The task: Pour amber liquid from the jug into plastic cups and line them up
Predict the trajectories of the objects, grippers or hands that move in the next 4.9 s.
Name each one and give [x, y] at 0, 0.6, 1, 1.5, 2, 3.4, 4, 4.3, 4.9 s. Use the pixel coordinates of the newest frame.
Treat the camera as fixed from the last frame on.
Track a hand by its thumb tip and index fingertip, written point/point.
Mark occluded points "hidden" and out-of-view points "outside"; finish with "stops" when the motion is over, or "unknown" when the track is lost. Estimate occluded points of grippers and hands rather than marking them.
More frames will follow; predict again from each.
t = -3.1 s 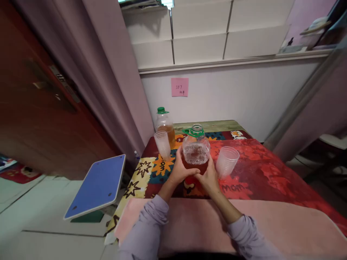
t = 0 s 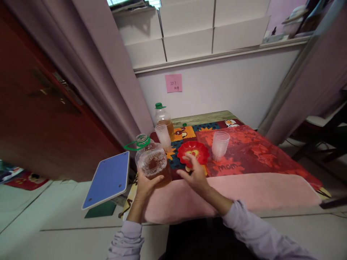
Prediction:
stack of translucent plastic cups: [220, 144] [220, 143] [188, 135] [167, 145] [167, 148] stops
left hand: [163, 174]/[148, 159] [168, 180]/[145, 169] [168, 179]/[146, 169] [167, 180]/[145, 169] [167, 179]/[146, 169] [184, 190]/[180, 177] [184, 190]/[180, 177] [184, 191]/[184, 183] [199, 182]/[196, 187]
right hand: [178, 171]/[185, 154] [215, 154]/[221, 149] [182, 149]/[189, 139] [167, 157]/[171, 147] [205, 149]/[209, 143] [167, 143]/[166, 144] [166, 144]/[164, 142] [182, 145]/[180, 143] [208, 173]/[210, 182]

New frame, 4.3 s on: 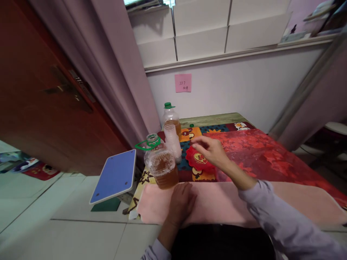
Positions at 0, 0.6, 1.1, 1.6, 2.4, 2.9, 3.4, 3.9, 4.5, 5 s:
left hand: [192, 194]/[192, 185] [208, 186]/[205, 191] [208, 186]/[208, 195] [208, 179]/[205, 186] [201, 126]/[212, 153] [199, 128]/[209, 153] [200, 130]/[208, 152] [203, 181]/[200, 188] stops
right hand: [193, 146]/[190, 144] [218, 177]/[219, 187] [215, 180]/[218, 190] [220, 173]/[221, 187] [239, 122]/[228, 148] [244, 123]/[228, 148] [238, 125]/[226, 150] [208, 176]/[214, 189] [176, 143]/[172, 139] [174, 142]/[173, 143]

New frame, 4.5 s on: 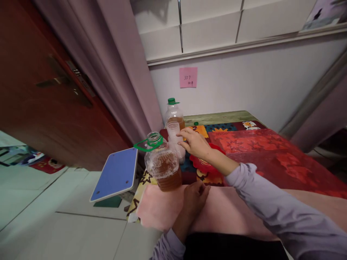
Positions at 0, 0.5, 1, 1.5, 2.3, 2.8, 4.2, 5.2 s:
single clear plastic cup: hidden [177, 145] [208, 145] [211, 154] stops
left hand: [208, 188]/[204, 194] [208, 187]/[203, 195] [208, 187]/[205, 194] [208, 186]/[205, 191] [207, 183]/[199, 167] [206, 178]/[201, 163] [207, 178]/[204, 168] [192, 158]/[177, 158]
right hand: [180, 143]/[176, 138] [178, 141]/[177, 142] [214, 144]/[211, 144] [215, 156]/[213, 148] [227, 158]/[226, 153] [227, 158]/[225, 151] [229, 157]/[229, 151] [235, 151]/[236, 147]

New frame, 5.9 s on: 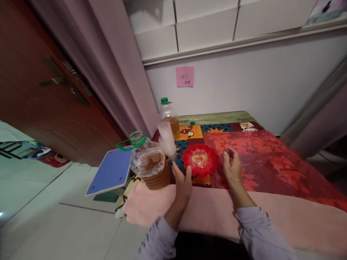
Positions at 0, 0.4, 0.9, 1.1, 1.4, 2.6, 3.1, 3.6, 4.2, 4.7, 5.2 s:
open clear jug with green handle: [150, 162] [150, 162] [150, 163] [151, 163] [150, 163] [147, 163] [151, 162] [164, 165] [167, 166] [171, 164] [173, 163]
left hand: [187, 168]/[174, 162] [154, 189]/[115, 180] [156, 178]/[147, 160] [159, 176]/[145, 161] [171, 174]/[136, 173] [160, 174]/[138, 166] [159, 175]/[143, 164] [168, 183]/[151, 161] [170, 178]/[159, 159] [173, 176]/[163, 158] [173, 174]/[163, 159]
right hand: [225, 153]/[227, 149] [205, 167]/[211, 153] [168, 184]/[171, 166] [166, 187]/[170, 166] [171, 181]/[171, 166] [168, 172]/[166, 163] [165, 183]/[165, 163] unknown

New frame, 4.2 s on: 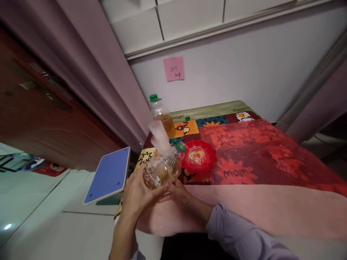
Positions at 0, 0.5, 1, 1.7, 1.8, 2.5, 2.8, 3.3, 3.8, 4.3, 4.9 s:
open clear jug with green handle: [162, 168] [167, 166] [169, 165] stops
left hand: [166, 182]/[153, 163] [169, 179]/[157, 161] [169, 177]/[158, 161] [169, 177]/[160, 165] stops
right hand: [164, 185]/[160, 174] [170, 179]/[161, 174] [172, 177]/[161, 173] stops

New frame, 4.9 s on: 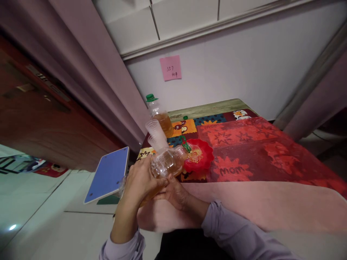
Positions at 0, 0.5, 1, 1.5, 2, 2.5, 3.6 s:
open clear jug with green handle: [168, 163] [167, 163] [167, 163] [167, 163] [167, 163] [165, 164] [124, 184]
left hand: [164, 177]/[156, 163] [164, 177]/[157, 164] [164, 177]/[156, 164] [164, 177]/[157, 164] [163, 177]/[156, 164] [167, 176]/[153, 155] [136, 192]/[119, 185]
right hand: [169, 173]/[156, 173] [170, 173]/[155, 173] [170, 173]/[155, 173] [169, 173]/[155, 173] [169, 173]/[156, 173] [165, 176]/[163, 166] [198, 162]/[199, 161]

